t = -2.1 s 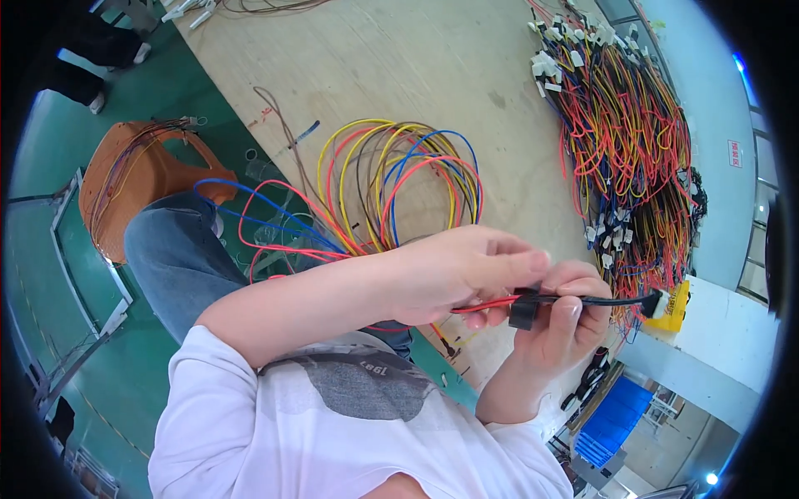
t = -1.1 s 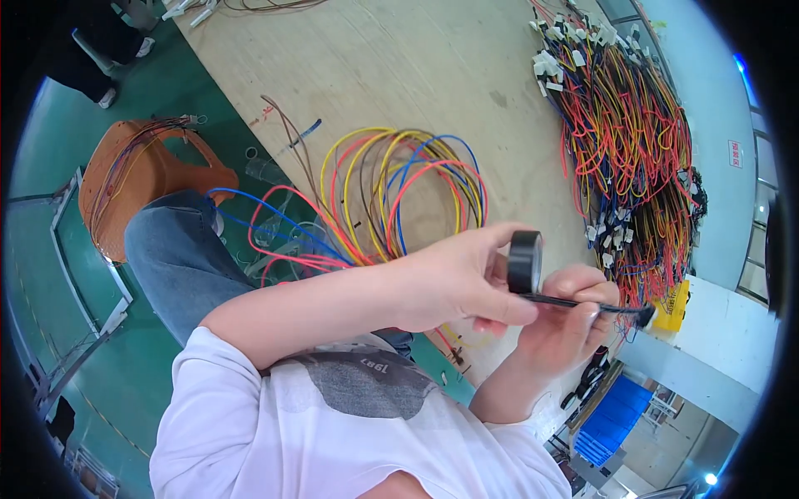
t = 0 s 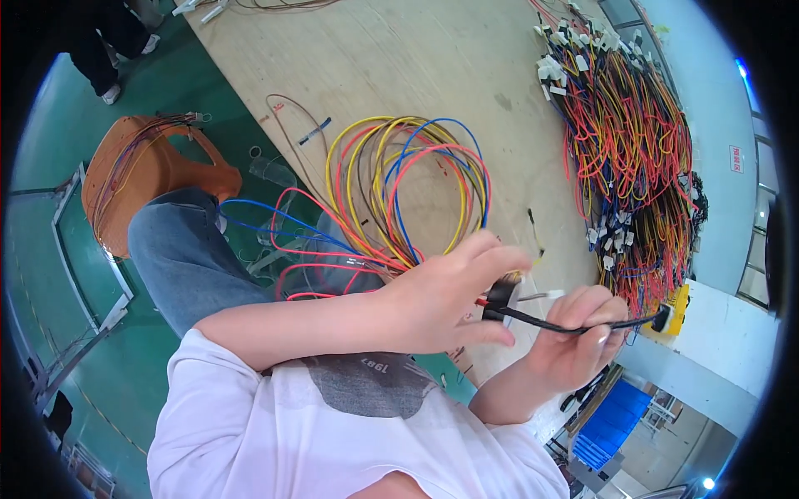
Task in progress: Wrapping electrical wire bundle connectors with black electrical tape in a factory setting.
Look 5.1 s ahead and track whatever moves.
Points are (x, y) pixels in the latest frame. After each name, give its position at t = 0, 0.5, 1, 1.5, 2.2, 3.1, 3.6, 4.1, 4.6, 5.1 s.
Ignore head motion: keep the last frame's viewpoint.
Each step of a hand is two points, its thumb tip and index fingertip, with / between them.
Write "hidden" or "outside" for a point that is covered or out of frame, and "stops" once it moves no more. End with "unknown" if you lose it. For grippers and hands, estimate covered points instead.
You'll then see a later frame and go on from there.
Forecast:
black electrical tape roll: (502, 297) (479, 329) (468, 227) (480, 246) (484, 277) (548, 262) (557, 268) stops
coiled multicolored wire harness: (399, 231) (397, 226) (396, 233) (397, 215) (417, 208) (414, 208) (387, 214) (378, 203) (515, 188) hidden
left hand: (505, 338)/(525, 257) (482, 368)/(508, 294) (498, 280)/(503, 244) (484, 286)/(488, 215) (478, 254)/(476, 253) (445, 253)/(461, 232) (365, 266)/(395, 218) (353, 248)/(378, 209) (493, 216)/(501, 181) (373, 263)/(383, 203)
right hand: (608, 335)/(595, 319) (627, 294)/(614, 291) (621, 290)/(609, 289) (615, 304)/(604, 296) (473, 270)/(490, 244) (538, 264)/(554, 246) (467, 271)/(467, 252) (391, 253)/(403, 247) (485, 247)/(462, 225) (744, 205)/(741, 199)

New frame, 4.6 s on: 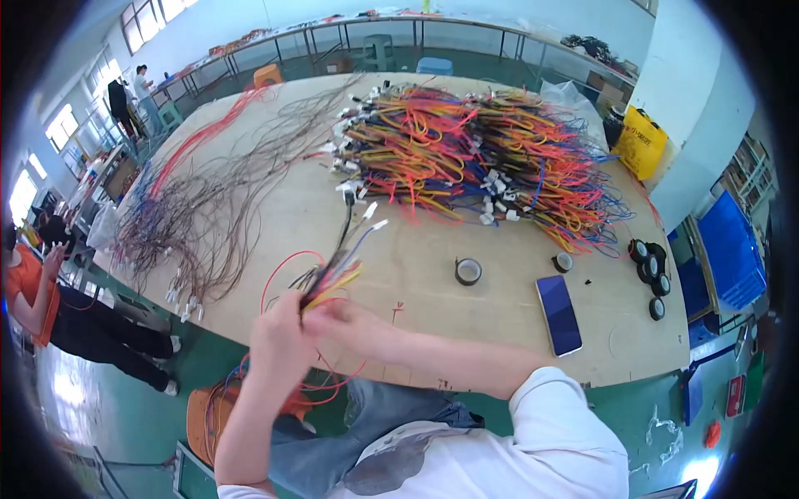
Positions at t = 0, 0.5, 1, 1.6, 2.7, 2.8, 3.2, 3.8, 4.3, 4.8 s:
black electrical tape roll: (468, 271) (468, 271) (468, 271) (468, 271) (468, 271) (468, 271) (468, 271) (459, 274) (392, 334) (418, 327)
multicolored wire harness with white connectors: (215, 405) (215, 405) (215, 405) (235, 469) (290, 437) (291, 444) (321, 467) (329, 388) (332, 389) (322, 386)
left hand: (318, 316)/(307, 303) (318, 374)/(294, 349) (236, 404)/(210, 393) (249, 465)/(257, 470) (298, 431)/(315, 427) (301, 435)/(313, 431) (308, 428)/(312, 433) (378, 341)/(380, 337) (377, 339)/(375, 332) (382, 339)/(380, 341)
right hand: (315, 332)/(315, 330) (494, 27)/(495, 27) (507, 86)/(510, 66) (288, 343)/(273, 333) (336, 420)/(324, 412) (341, 415)/(327, 412) (395, 326)/(383, 323) (457, 284)/(458, 267) (404, 350)/(401, 334) (406, 332)/(409, 334)

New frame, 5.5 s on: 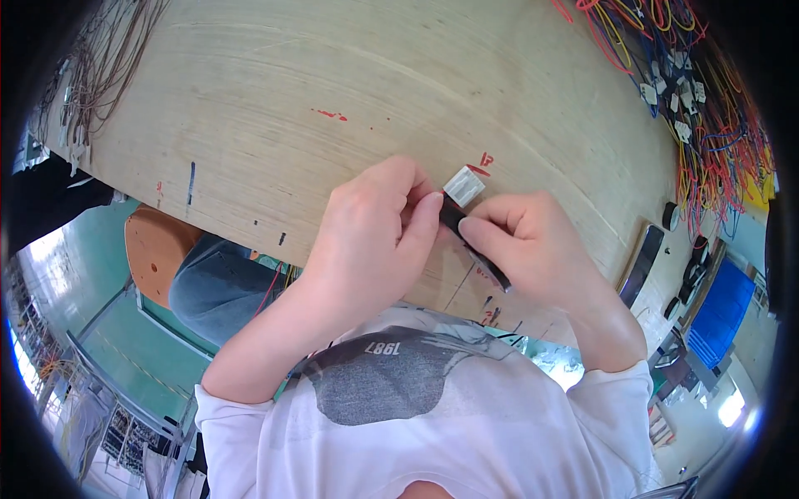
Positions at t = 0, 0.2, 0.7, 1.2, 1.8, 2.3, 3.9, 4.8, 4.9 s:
black electrical tape roll: (489, 263) (488, 265) (494, 264) (491, 262) (490, 258) (403, 356) (250, 434) (292, 435) (288, 434)
multicolored wire harness with white connectors: (431, 222) (434, 222) (445, 222) (445, 221) (399, 278) (365, 351) (230, 354) (236, 385) (236, 386)
left hand: (431, 202)/(422, 205) (434, 201)/(420, 202) (438, 191)/(423, 188) (442, 181)/(431, 178) (441, 187)/(434, 195) (404, 240)/(420, 242) (362, 425)/(332, 322) (354, 360)/(310, 356) (352, 361)/(301, 360)
right hand: (471, 229)/(472, 245) (470, 222)/(469, 241) (475, 216)/(473, 236) (475, 214)/(470, 234) (487, 223)/(481, 221) (433, 261)/(425, 229) (399, 376)/(395, 335) (291, 298)/(293, 282) (291, 305)/(291, 285)

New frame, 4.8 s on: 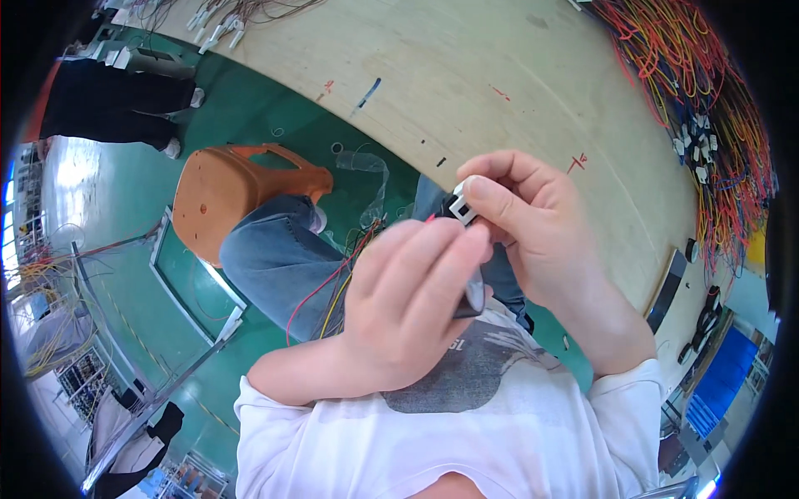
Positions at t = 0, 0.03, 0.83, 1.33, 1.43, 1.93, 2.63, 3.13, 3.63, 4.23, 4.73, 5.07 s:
black electrical tape roll: (467, 292) (462, 291) (452, 310) (462, 351) (470, 347) (447, 345) (356, 204) (307, 216) hidden hidden (346, 250) (298, 253)
multicolored wire harness with white connectors: (340, 284) (340, 285) (332, 308) (331, 320) (332, 323) (326, 318) (286, 322) (355, 328) (369, 345) (332, 368) (279, 340) (268, 338)
left hand: (473, 286)/(472, 239) (469, 288)/(465, 239) (472, 328)/(434, 277) (478, 367)/(441, 322) (480, 351)/(453, 330) (466, 357)/(433, 322) (397, 237)/(347, 184) (312, 202)/(328, 204) (387, 240)/(409, 239) (406, 310)/(404, 288) (382, 297)/(322, 237) (298, 276)/(335, 242)
right hand: (475, 181)/(465, 180) (477, 183)/(465, 180) (473, 249)/(462, 214) (464, 280)/(454, 248) (464, 280)/(454, 244) (451, 273)/(442, 238) (412, 234)/(400, 205) (375, 214)/(362, 202) (410, 220)/(400, 223) (417, 256)/(410, 242) (356, 309)/(345, 283) (386, 294)/(373, 270)

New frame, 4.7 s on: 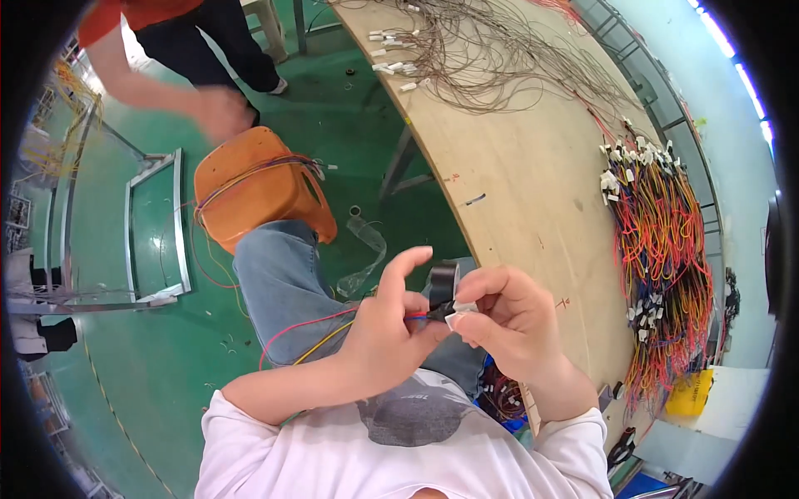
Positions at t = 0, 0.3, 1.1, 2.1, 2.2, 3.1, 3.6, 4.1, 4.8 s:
black electrical tape roll: (443, 284) (425, 267) (459, 331) (416, 291) (431, 349) (454, 369) (466, 324) (435, 355) (421, 352)
multicolored wire harness with white connectors: (343, 327) (331, 321) (324, 333) (326, 320) (326, 323) (332, 323) stops
left hand: (450, 328)/(428, 267) (434, 281)/(449, 274) (467, 363)/(466, 307) (437, 323)/(453, 291) (434, 364)/(456, 308) (463, 337)/(463, 337) (477, 364)/(467, 300) (441, 355)/(460, 297) (412, 315)/(456, 326)
right hand: (459, 321)/(464, 300) (478, 319)/(484, 299) (465, 323)/(468, 313) (503, 334)/(503, 321) (511, 328)/(510, 312) (522, 302)/(517, 277) (466, 338)/(471, 320) (493, 335)/(501, 332) (517, 314)/(516, 318)

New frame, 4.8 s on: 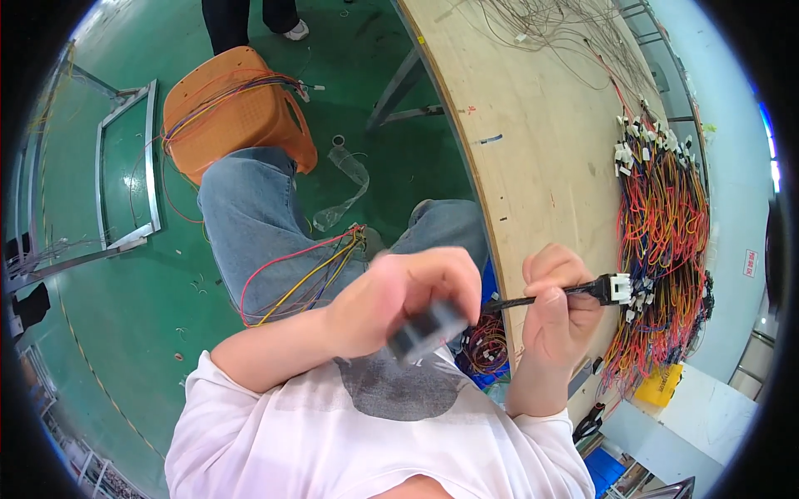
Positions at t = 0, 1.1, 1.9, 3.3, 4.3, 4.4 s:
black electrical tape roll: (427, 331) (471, 328) (463, 337) (451, 340) (442, 243) (424, 246)
multicolored wire harness with white connectors: (312, 278) (324, 267) (316, 274) (298, 276) (320, 266) (319, 268)
left hand: (424, 286)/(467, 296) (460, 328)/(459, 294) (453, 306)/(479, 277) (429, 353)/(456, 294) (458, 269)/(464, 249) (440, 274)/(449, 243)
right hand: (540, 290)/(534, 292) (486, 299)/(496, 283) (484, 293)/(490, 281) (529, 313)/(523, 308) (551, 296)/(542, 300) (572, 292)/(554, 296)

